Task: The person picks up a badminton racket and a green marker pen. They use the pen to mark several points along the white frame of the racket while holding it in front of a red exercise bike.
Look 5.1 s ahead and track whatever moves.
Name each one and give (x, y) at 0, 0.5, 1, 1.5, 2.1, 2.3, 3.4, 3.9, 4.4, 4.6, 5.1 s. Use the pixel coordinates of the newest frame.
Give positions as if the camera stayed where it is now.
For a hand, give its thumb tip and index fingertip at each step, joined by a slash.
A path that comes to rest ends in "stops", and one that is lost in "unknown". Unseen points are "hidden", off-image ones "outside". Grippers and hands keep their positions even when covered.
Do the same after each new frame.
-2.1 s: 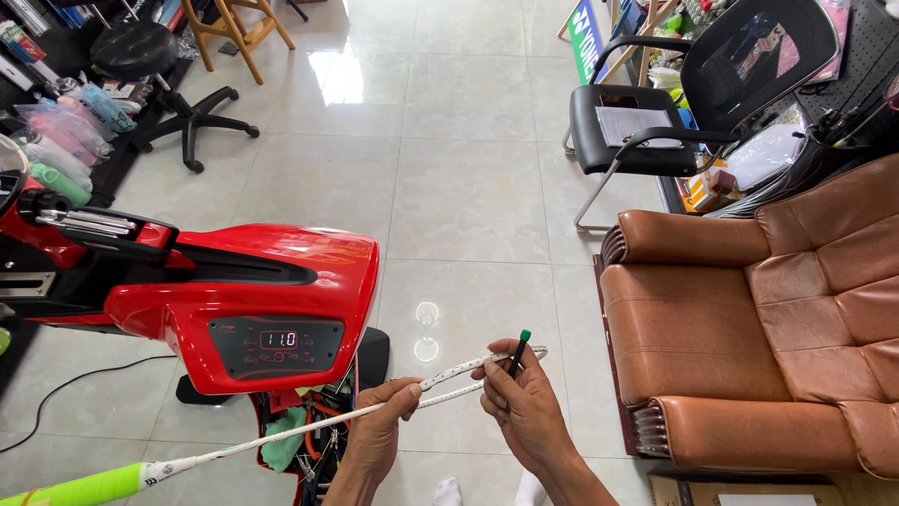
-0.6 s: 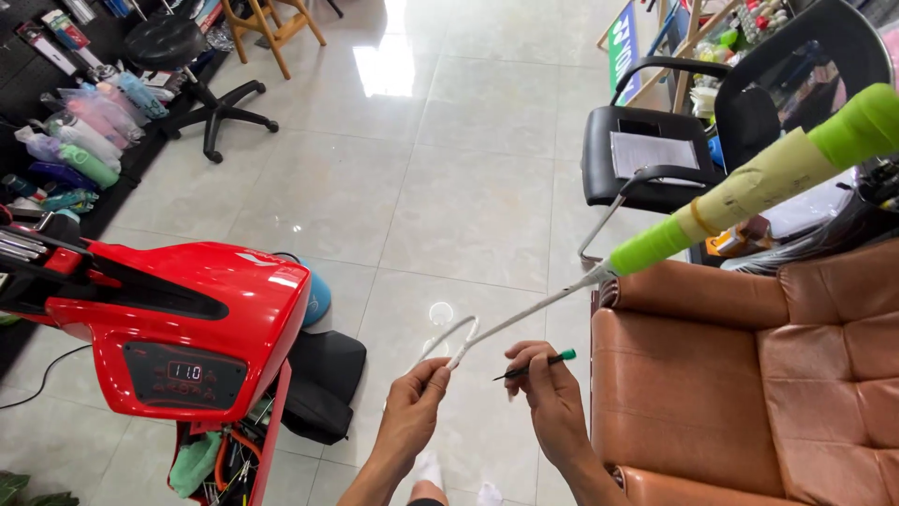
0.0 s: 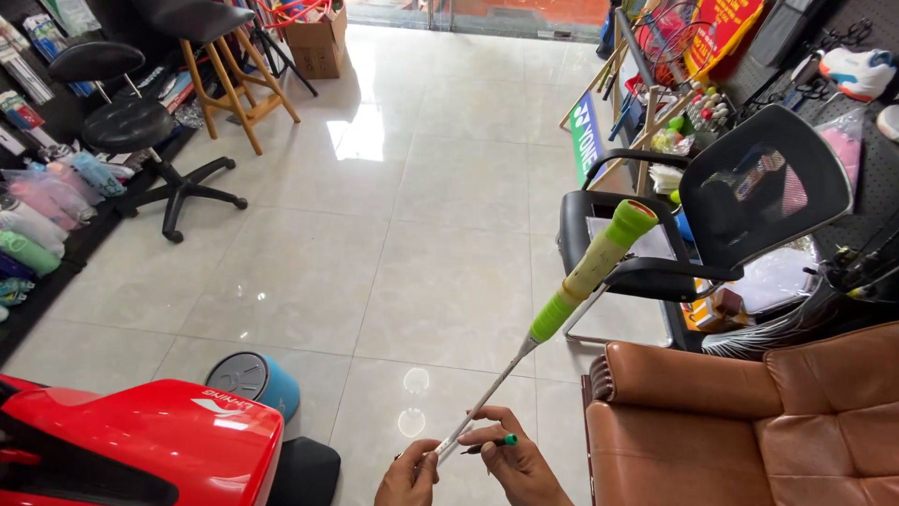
white badminton racket with green grip: (489, 392) (467, 337) (471, 344) (497, 406) outside outside outside outside outside outside outside
black pen-like tool with green cap: (490, 444) (504, 370) (482, 391) (497, 463) outside outside outside outside outside outside outside
left hand: (432, 455)/(437, 448) (438, 392)/(447, 392) (434, 411)/(436, 407) (444, 490)/(447, 476) outside outside outside outside outside outside outside
right hand: (487, 442)/(466, 445) (500, 369)/(482, 375) (473, 399)/(468, 389) (486, 471)/(485, 457) outside outside outside outside outside outside outside

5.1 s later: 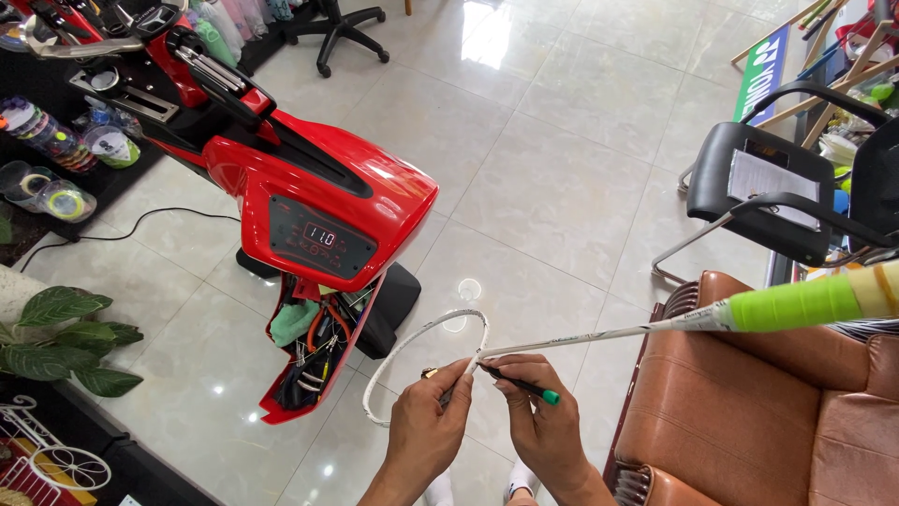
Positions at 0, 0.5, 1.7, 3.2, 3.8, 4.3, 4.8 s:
white badminton racket with green grip: (545, 344) (545, 343) (553, 366) (532, 320) (537, 333) stops
right hand: (501, 381)/(502, 371) (492, 369)/(498, 360) (498, 363)/(497, 361) (495, 379)/(496, 365) (491, 379)/(493, 365) (485, 373)/(490, 364) (484, 364)/(494, 372)

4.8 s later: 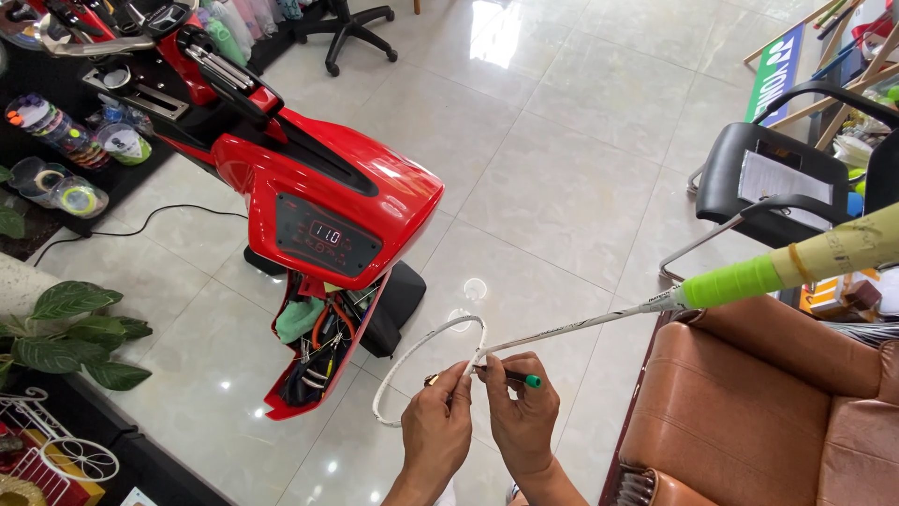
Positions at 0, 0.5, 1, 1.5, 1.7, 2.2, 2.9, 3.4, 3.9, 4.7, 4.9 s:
white badminton racket with green grip: (545, 335) (548, 348) (544, 338) (545, 337) (545, 337) (546, 349) (549, 343) (553, 343) (558, 340) (551, 301) (554, 305)
black pen-like tool with green cap: (511, 374) (527, 369) (518, 375) (513, 380) (511, 381) (506, 385) (518, 373) (523, 371) (534, 368) (517, 374) (512, 374)
left hand: (466, 377)/(468, 365) (465, 366)/(466, 347) (461, 361)/(468, 353) (464, 362)/(467, 355) (463, 363)/(467, 355) (463, 366)/(464, 361) (465, 368)/(468, 360) (472, 368)/(475, 360) (480, 363)/(479, 352) (459, 356)/(461, 350) (462, 357)/(461, 353)
right hand: (487, 363)/(498, 370) (508, 362)/(510, 356) (499, 376)/(502, 361) (496, 378)/(499, 366) (495, 380)/(497, 369) (486, 381)/(489, 370) (491, 369)/(495, 364) (498, 361)/(502, 362) (508, 358)/(511, 358) (502, 373)/(502, 357) (497, 372)/(498, 358)

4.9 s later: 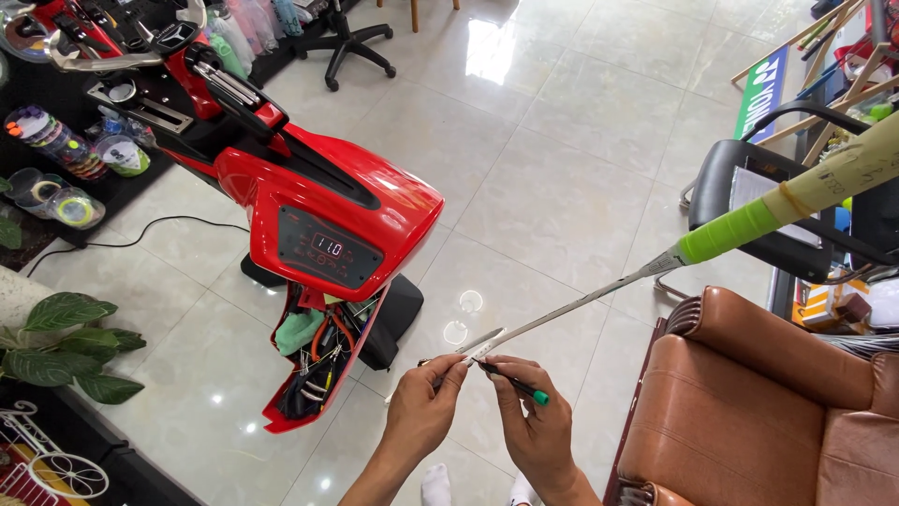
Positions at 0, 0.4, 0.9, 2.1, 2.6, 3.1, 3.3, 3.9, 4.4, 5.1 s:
white badminton racket with green grip: (553, 313) (555, 316) (557, 325) (560, 333) (559, 330) (562, 330) (561, 330) (561, 338) (557, 333) (555, 330)
black pen-like tool with green cap: (514, 381) (513, 382) (512, 383) (522, 375) (531, 373) (519, 380) (519, 381) (511, 385) (513, 377) (517, 376)

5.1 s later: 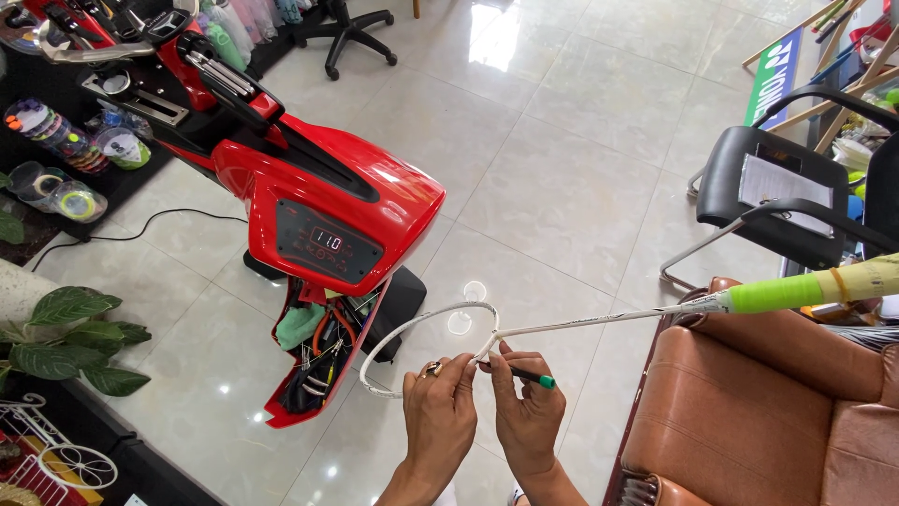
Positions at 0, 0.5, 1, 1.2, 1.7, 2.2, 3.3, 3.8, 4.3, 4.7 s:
black pen-like tool with green cap: (520, 372) (543, 360) (512, 373) (520, 366) (514, 368) (509, 371) (521, 375) (518, 378) (509, 385) (520, 373)
right hand: (494, 362)/(497, 363) (527, 350)/(529, 347) (490, 369)/(501, 380) (498, 361)/(509, 367) (492, 364)/(502, 370) (484, 371)/(494, 374) (500, 376)/(501, 364) (498, 380)/(498, 369) (488, 384)/(487, 374) (492, 369)/(498, 366)

